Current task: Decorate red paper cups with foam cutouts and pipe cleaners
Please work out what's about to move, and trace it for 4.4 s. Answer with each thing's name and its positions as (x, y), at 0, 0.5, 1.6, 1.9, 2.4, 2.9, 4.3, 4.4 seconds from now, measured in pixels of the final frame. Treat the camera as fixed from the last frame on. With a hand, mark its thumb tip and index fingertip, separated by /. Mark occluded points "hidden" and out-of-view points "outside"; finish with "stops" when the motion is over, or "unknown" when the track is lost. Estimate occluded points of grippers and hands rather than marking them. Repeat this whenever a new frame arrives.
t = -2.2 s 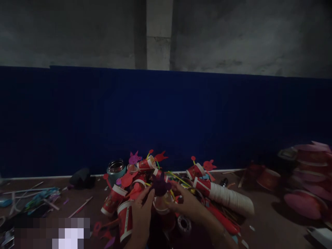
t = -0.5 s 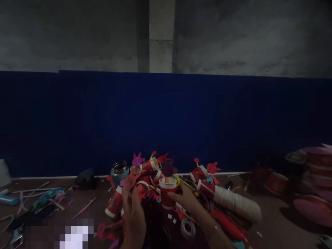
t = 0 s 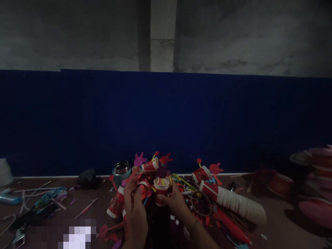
red paper cup with dark purple foam bunny: (162, 191) (164, 188) (156, 193) (159, 196) (163, 199) (165, 201) stops
left hand: (138, 186)/(135, 179) (142, 183)/(137, 178) (160, 191)/(157, 183) (163, 193)/(160, 184) (168, 197)/(168, 191) (170, 200)/(170, 198) (171, 201)/(170, 195) (173, 202)/(172, 196)
right hand: (159, 195)/(165, 177) (163, 191)/(170, 179) (162, 215)/(166, 222) (164, 214)/(164, 221) (164, 215)/(166, 222) (165, 216)/(167, 223) (165, 219)/(165, 224) (166, 219)/(167, 223)

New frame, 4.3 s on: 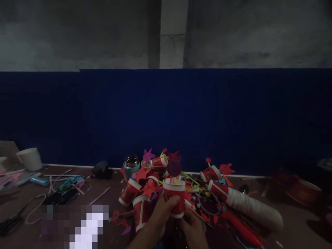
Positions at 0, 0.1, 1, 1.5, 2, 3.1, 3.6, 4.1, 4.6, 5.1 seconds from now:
red paper cup with dark purple foam bunny: (174, 197) (174, 197) (174, 197) (174, 197) (168, 192) (177, 197) (177, 199) (175, 201) (173, 204) (172, 206)
left hand: (178, 196)/(177, 190) (180, 197)/(179, 191) (179, 196)/(178, 192) (178, 195)/(178, 192) (172, 190)/(171, 187) (179, 199)/(179, 189) (162, 180)/(163, 180) (164, 182)/(162, 177) (160, 179)/(157, 178) (161, 179)/(158, 173)
right hand: (172, 212)/(172, 218) (173, 213)/(174, 216) (173, 212)/(174, 217) (173, 212)/(174, 219) (169, 217)/(171, 221) (179, 208)/(179, 193) (179, 209)/(182, 194) (179, 212)/(180, 195) (177, 216)/(177, 196) (175, 219)/(176, 198)

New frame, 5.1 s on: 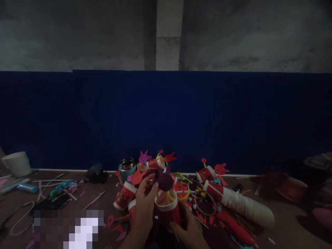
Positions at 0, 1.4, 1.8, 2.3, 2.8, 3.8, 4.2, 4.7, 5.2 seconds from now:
red paper cup with dark purple foam bunny: (169, 208) (171, 206) (168, 204) (163, 195) (165, 195) (168, 186) (165, 185) (171, 189) (171, 189)
left hand: (158, 181)/(154, 175) (167, 189)/(167, 187) (163, 185)/(160, 179) (150, 177)/(150, 174) (146, 177)/(143, 169) (145, 181)/(144, 174) (141, 179)/(138, 174) (144, 181)/(142, 175) (150, 184)/(149, 179)
right hand: (171, 222)/(173, 200) (181, 191)/(179, 195) (180, 186)/(176, 181) (168, 212)/(166, 191) (164, 207)/(163, 197) (164, 198)/(169, 192) (167, 194)/(169, 184) (176, 196)/(176, 191) (212, 171)/(210, 170)

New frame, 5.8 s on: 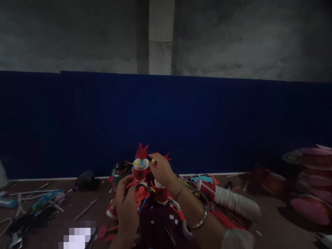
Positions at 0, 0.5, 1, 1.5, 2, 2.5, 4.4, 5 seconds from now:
plain red paper cup: hidden hidden hidden (204, 191) (187, 187) (167, 216) (157, 206) (156, 208)
black-handled scissors: (172, 237) (172, 237) (172, 237) hidden hidden hidden (188, 245) (177, 239)
left hand: (136, 183)/(134, 176) (145, 175)/(146, 164) (147, 176)/(151, 166) (203, 200)/(206, 184) (195, 197)/(195, 179) (172, 220)/(168, 210) (156, 206)/(160, 205) (156, 204)/(166, 208)
right hand: (151, 161)/(147, 156) (208, 188)/(206, 179) (221, 199)/(214, 183) (220, 203)/(210, 186) (222, 200)/(213, 184) unknown

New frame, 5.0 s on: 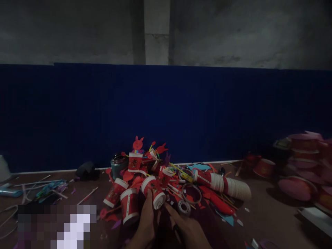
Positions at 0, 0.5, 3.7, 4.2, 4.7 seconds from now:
plain red paper cup: (154, 192) (153, 192) (157, 195) (158, 196) (171, 199)
black-handled scissors: (172, 215) (174, 222) (185, 215) (192, 210) (192, 214)
left hand: (153, 188)/(163, 192) (153, 190)/(161, 192) (156, 191)/(161, 191) (161, 200)/(155, 190) (174, 216)/(164, 187)
right hand: (172, 228)/(164, 201) (174, 228)/(164, 201) (172, 211)/(168, 217) (187, 197)/(180, 202) (178, 207)/(179, 210)

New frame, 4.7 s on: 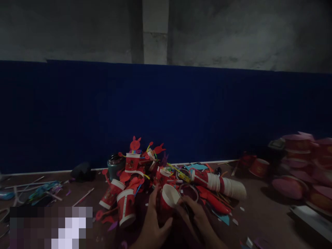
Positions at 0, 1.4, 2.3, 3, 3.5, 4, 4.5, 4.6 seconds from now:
plain red paper cup: (168, 199) (157, 198) (160, 201) (164, 199) (165, 198) (162, 199) (168, 202) (168, 202)
black-handled scissors: (189, 214) hidden (183, 223) (186, 208) (180, 218) (182, 218) stops
left hand: (171, 217)/(161, 188) (158, 205)/(162, 200) (164, 208)/(168, 206) (164, 210)/(171, 205) (166, 209)/(171, 206) (165, 207)/(167, 205) (161, 201)/(162, 203) (163, 202)/(163, 204)

